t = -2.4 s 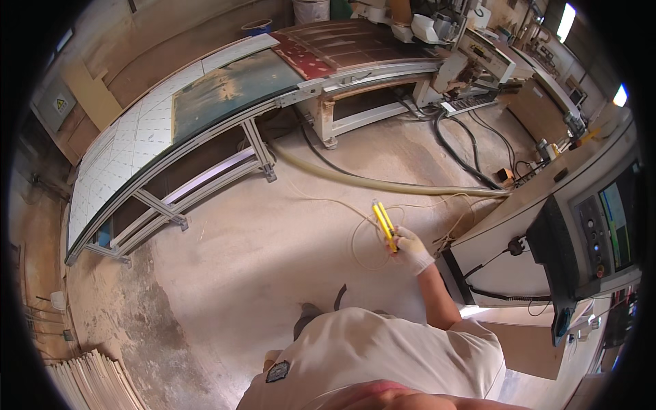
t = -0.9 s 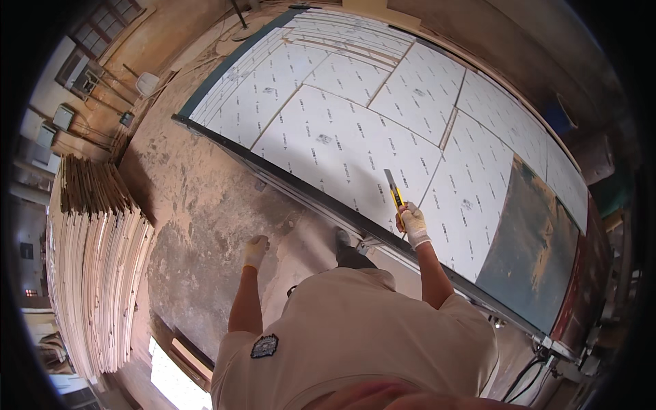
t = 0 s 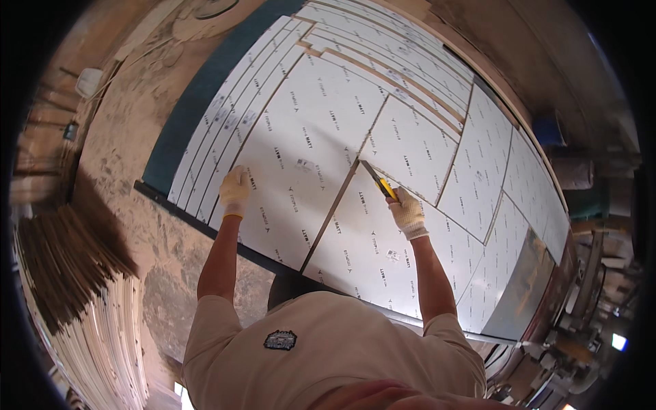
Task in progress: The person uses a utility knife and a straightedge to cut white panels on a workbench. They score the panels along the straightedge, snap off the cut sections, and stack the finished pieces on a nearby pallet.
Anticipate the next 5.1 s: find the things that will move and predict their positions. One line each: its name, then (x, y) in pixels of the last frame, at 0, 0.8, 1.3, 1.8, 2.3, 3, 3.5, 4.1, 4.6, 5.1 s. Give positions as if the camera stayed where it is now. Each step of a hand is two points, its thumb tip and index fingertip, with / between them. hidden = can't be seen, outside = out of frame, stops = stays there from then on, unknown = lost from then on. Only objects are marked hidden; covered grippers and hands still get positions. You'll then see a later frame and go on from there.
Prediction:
yellow utility knife: (384, 187) (411, 96) (414, 96) (412, 98) (422, 103) (416, 80) (405, 85) (408, 86) (437, 99) (427, 83)
left hand: (245, 172)/(242, 167) (382, 93)/(379, 84) (382, 91)/(381, 82) (383, 92)/(381, 82) (382, 92)/(380, 81) (369, 70)/(368, 66) (371, 70)/(371, 67) (371, 72)/(370, 68) (370, 69)/(369, 67) (375, 68)/(376, 64)
right hand: (390, 200)/(393, 198) (414, 102)/(422, 103) (416, 102)/(425, 103) (416, 104)/(422, 104) (428, 111)/(434, 111) (419, 86)/(428, 89) (409, 92)/(416, 92) (413, 94)/(420, 94) (439, 104)/(447, 105) (431, 89)/(439, 91)

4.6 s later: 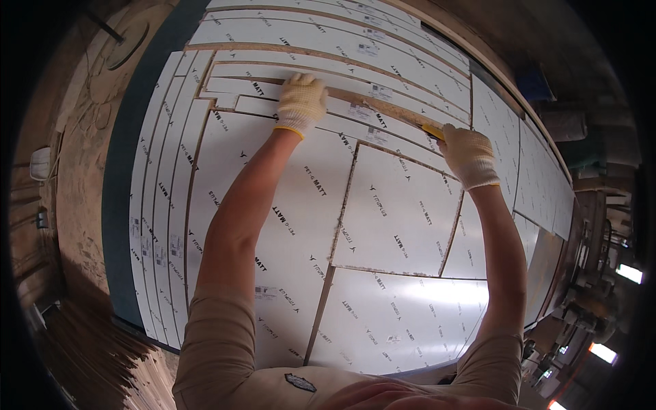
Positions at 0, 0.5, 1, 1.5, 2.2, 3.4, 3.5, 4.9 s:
yellow utility knife: (434, 131) (416, 104) (398, 105) (406, 109) (452, 117) (384, 45) (384, 44) (399, 45)
narrow white panel strip: (380, 92) (381, 105) stops
left hand: (321, 93)/(319, 88) (328, 88)/(328, 80) (327, 88)/(327, 81) (327, 89)/(328, 80) (328, 88)/(327, 80) (346, 36)/(341, 24) stops
right hand: (439, 141)/(450, 137) (423, 115)/(435, 115) (405, 115)/(417, 112) (414, 118)/(422, 115) (459, 132)/(465, 136) (397, 58)/(400, 52) (397, 57)/(399, 53) (418, 57)/(418, 52)

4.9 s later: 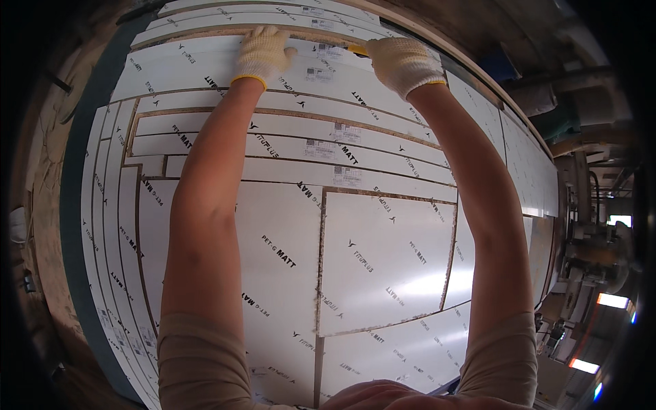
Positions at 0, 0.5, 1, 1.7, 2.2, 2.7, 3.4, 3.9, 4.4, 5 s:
yellow utility knife: (359, 49) (368, 52) (364, 57) (373, 83) (409, 158) (444, 313) (419, 270) (435, 305) outside outside
long white panel strip: (324, 50) (324, 50) (323, 50) (325, 50) (319, 59) (404, 73) (310, 53) (390, 31) (512, 406) outside
left hand: (291, 49)/(284, 34) (291, 48)/(282, 33) (290, 50)/(283, 38) (291, 49)/(285, 35) (312, 62)/(304, 52) (373, 176)/(377, 171) (293, 56)/(291, 41) (339, 36)/(333, 19) (448, 408)/(441, 393) outside
right hand: (384, 61)/(383, 54) (384, 67)/(390, 62) (381, 69)/(384, 62) (376, 81)/(369, 89) (421, 173)/(398, 176) (452, 343)/(417, 327) (432, 274)/(407, 291) (449, 318)/(414, 323) outside/(468, 387) outside

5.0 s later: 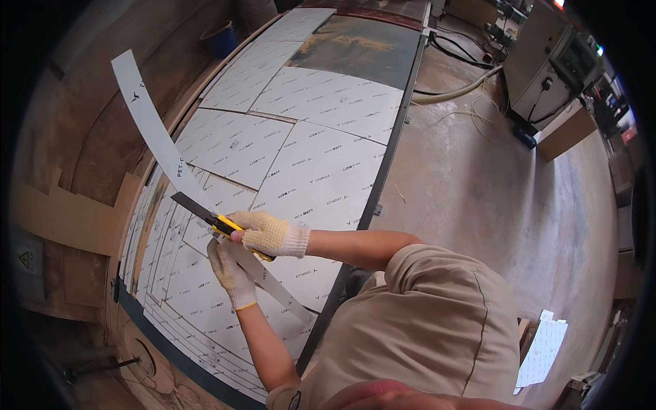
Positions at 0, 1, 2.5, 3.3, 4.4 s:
yellow utility knife: (220, 224) (480, 177) (460, 186) (517, 145) (528, 131)
long white panel strip: (213, 220) (465, 168) (453, 171) (504, 151) (516, 135)
left hand: (216, 243)/(219, 231) (460, 181)/(445, 174) (450, 173)/(445, 176) (492, 172)/(486, 152) (463, 137)/(457, 135)
right hand: (227, 236)/(225, 227) (484, 185)/(480, 193) (466, 195)/(462, 200) (508, 150)/(508, 152) (521, 127)/(522, 130)

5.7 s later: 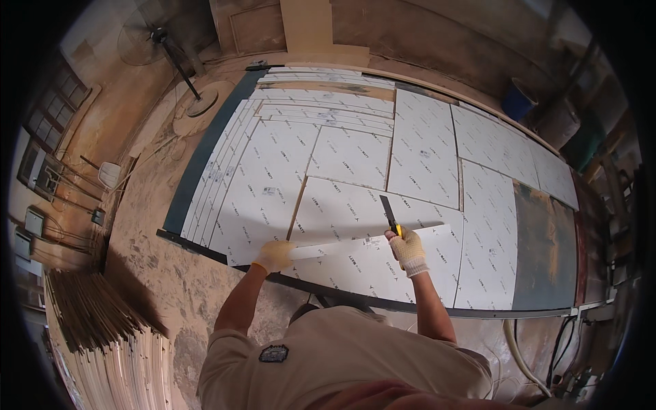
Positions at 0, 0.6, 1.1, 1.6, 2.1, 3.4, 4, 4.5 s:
yellow utility knife: (395, 227) (366, 105) (370, 77) (359, 76) (342, 154) (198, 372) (307, 397) outside
long white panel strip: (364, 242) (331, 216) stops
long white panel strip: (323, 76) (323, 76) (324, 76) (326, 76) (305, 110) (182, 376) outside outside
left hand: (289, 258)/(290, 253) (298, 165)/(297, 152) (297, 166)/(298, 157) (296, 166)/(296, 157) (309, 152)/(315, 151) outside outside outside
right hand: (387, 232)/(390, 238) (366, 112)/(371, 112) (366, 83)/(373, 84) (358, 81)/(362, 77) (333, 158)/(341, 158) (211, 381)/(201, 368) (309, 402)/(311, 401) outside

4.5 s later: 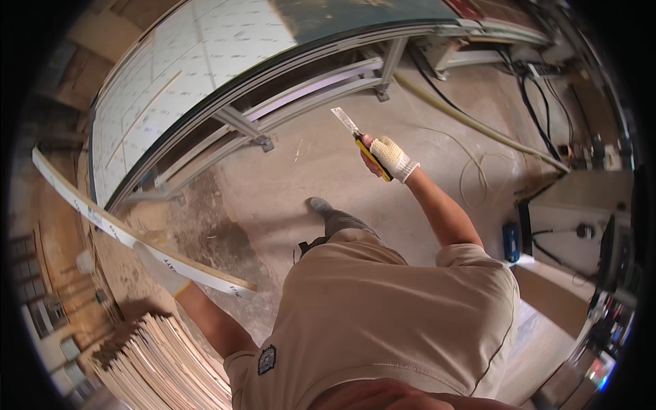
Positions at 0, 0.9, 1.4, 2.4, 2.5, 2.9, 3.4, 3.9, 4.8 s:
yellow utility knife: (364, 148) (548, 248) (602, 247) hidden hidden hidden hidden hidden hidden
long white panel strip: (113, 230) (470, 217) (570, 205) (325, 244) (304, 236) (228, 256) (125, 181) (135, 123) (141, 129)
left hand: (139, 249)/(147, 233) (484, 226)/(473, 218) (554, 211)/(549, 210) (352, 227)/(342, 220) (307, 225)/(313, 216) (224, 236)/(228, 234) (148, 201)/(150, 198) (174, 218)/(180, 218) (109, 197)/(104, 204)
right hand: (361, 138)/(367, 159) (546, 254)/(544, 250) (598, 254)/(605, 246) (431, 203)/(421, 183) (411, 187)/(399, 169) (280, 154)/(258, 154) (181, 135)/(177, 126) (186, 93)/(175, 81) (186, 120)/(184, 103)

